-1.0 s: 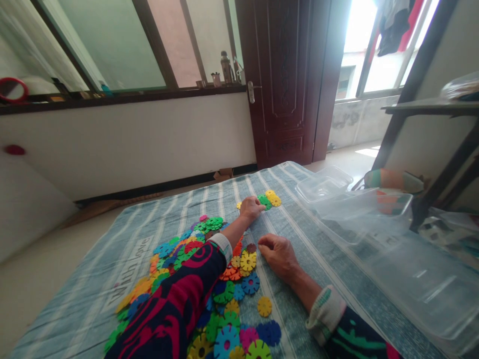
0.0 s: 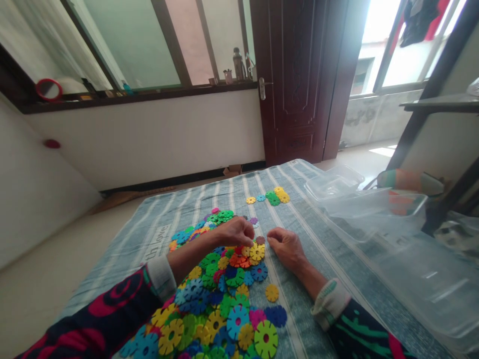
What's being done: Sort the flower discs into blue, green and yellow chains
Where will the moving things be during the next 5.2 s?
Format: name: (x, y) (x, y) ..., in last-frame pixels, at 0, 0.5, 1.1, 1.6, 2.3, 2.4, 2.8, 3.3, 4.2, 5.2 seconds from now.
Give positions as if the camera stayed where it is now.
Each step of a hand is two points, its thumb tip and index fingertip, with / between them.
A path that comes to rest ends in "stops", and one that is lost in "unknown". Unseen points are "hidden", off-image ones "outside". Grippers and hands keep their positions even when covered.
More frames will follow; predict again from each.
yellow flower disc: (257, 252) (258, 251) (269, 212) (283, 193) stops
yellow flower disc: hidden hidden (258, 246) (258, 246) (258, 246) (258, 246) (258, 246) (259, 245) (283, 196) (286, 197)
left hand: (251, 245)/(251, 245) (256, 260)/(252, 254) (266, 211)/(268, 210) (285, 192)/(282, 193) (277, 192)/(278, 193) (272, 197)/(274, 198) (253, 235)/(253, 239) (258, 252)/(252, 247) (285, 195)/(280, 197) (287, 200)/(282, 199)

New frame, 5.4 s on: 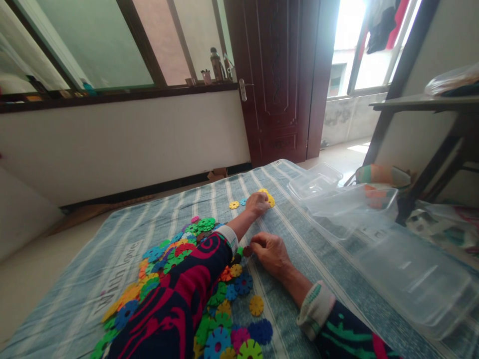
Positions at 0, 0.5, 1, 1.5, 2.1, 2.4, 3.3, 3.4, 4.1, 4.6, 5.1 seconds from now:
green flower disc: hidden hidden hidden hidden (214, 302) (209, 274) (249, 218) (254, 210) (258, 201) (260, 203) (261, 205)
left hand: (270, 203)/(267, 202) (232, 227)/(232, 230) (220, 260)/(219, 265) (215, 315)/(226, 293) (212, 315)/(218, 294) (223, 287)/(224, 269) (245, 220)/(249, 216) (249, 213)/(253, 208) (256, 203)/(259, 201) (259, 208)/(258, 205) (261, 207)/(260, 205)

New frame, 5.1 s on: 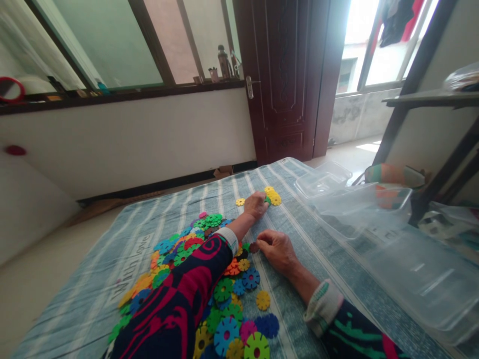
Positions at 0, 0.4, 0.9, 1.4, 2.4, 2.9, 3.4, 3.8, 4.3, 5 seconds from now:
green flower disc: hidden hidden hidden (224, 282) (230, 257) (256, 213) (265, 202) (265, 204) (267, 203) (266, 208)
left hand: (267, 204)/(266, 202) (250, 207)/(251, 208) (234, 260)/(231, 257) (223, 284)/(227, 284) (229, 252)/(226, 253) (254, 211)/(252, 212) (264, 196)/(262, 198) (261, 203)/(261, 201) (265, 208)/(263, 206) (236, 222)/(236, 225)

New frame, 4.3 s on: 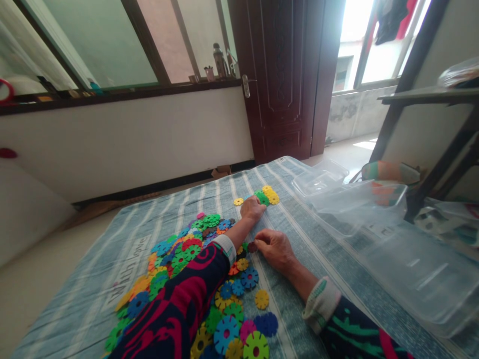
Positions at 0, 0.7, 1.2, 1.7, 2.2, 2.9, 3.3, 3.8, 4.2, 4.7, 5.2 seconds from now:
left hand: (263, 207)/(261, 206) (234, 222)/(234, 225) (196, 255)/(195, 262) (138, 275)/(139, 280) (144, 275)/(144, 272) (150, 279)/(153, 275) (158, 283)/(162, 277) (159, 282)/(162, 276) (151, 280)/(155, 276) (145, 279)/(150, 277) (146, 280)/(151, 276)
right hand: (257, 242)/(254, 246) (256, 243)/(255, 248) (254, 246)/(256, 251) (254, 249)/(256, 253) (254, 252)/(257, 255) (255, 255)/(259, 256) (254, 257)/(260, 256) (245, 270)/(247, 267) (232, 303)/(228, 298) (232, 308)/(231, 294) (221, 312)/(220, 297)

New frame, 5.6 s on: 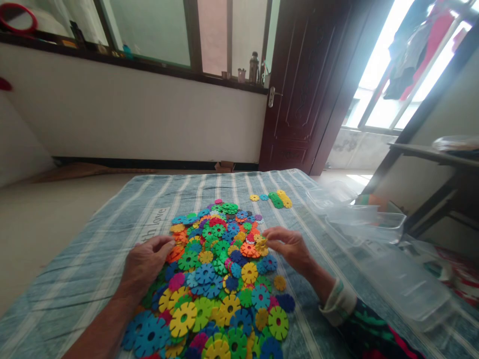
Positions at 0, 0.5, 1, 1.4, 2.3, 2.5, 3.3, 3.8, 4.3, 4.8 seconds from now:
yellow flower disc: (261, 241) (289, 203) stops
dark blue flower disc: hidden hidden hidden hidden hidden hidden (241, 216) (250, 208) (253, 212) (249, 215)
right hand: (267, 243)/(267, 244) (293, 201)/(291, 201) (292, 203)/(292, 201) (285, 209)/(291, 210) (285, 206)/(291, 208) (287, 204)/(291, 201) (238, 221)/(241, 219) (250, 209)/(250, 214) (251, 214)/(256, 219) (249, 212)/(252, 218)

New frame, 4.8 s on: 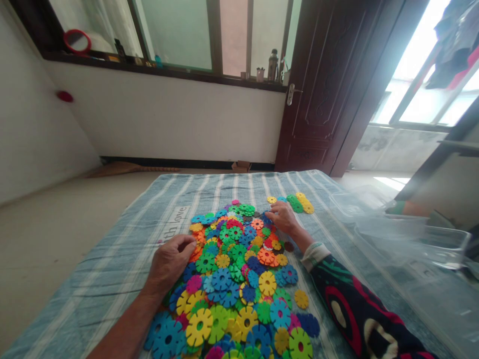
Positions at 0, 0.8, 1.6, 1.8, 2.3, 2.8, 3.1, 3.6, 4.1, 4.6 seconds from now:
dark blue flower disc: (266, 216) (263, 219) (257, 220) (259, 219) (267, 214) (274, 215) hidden hidden hidden hidden
blue flower disc: hidden hidden hidden hidden hidden (266, 219) (265, 219) (267, 219) (275, 209) (281, 197)
right hand: (266, 213)/(269, 219) (263, 219)/(268, 222) (260, 221)/(262, 220) (260, 216)/(263, 218) (269, 209)/(271, 211) (271, 209)/(272, 210) (266, 213)/(265, 215) (265, 221)/(263, 219) (275, 212)/(272, 205) (285, 200)/(277, 193)

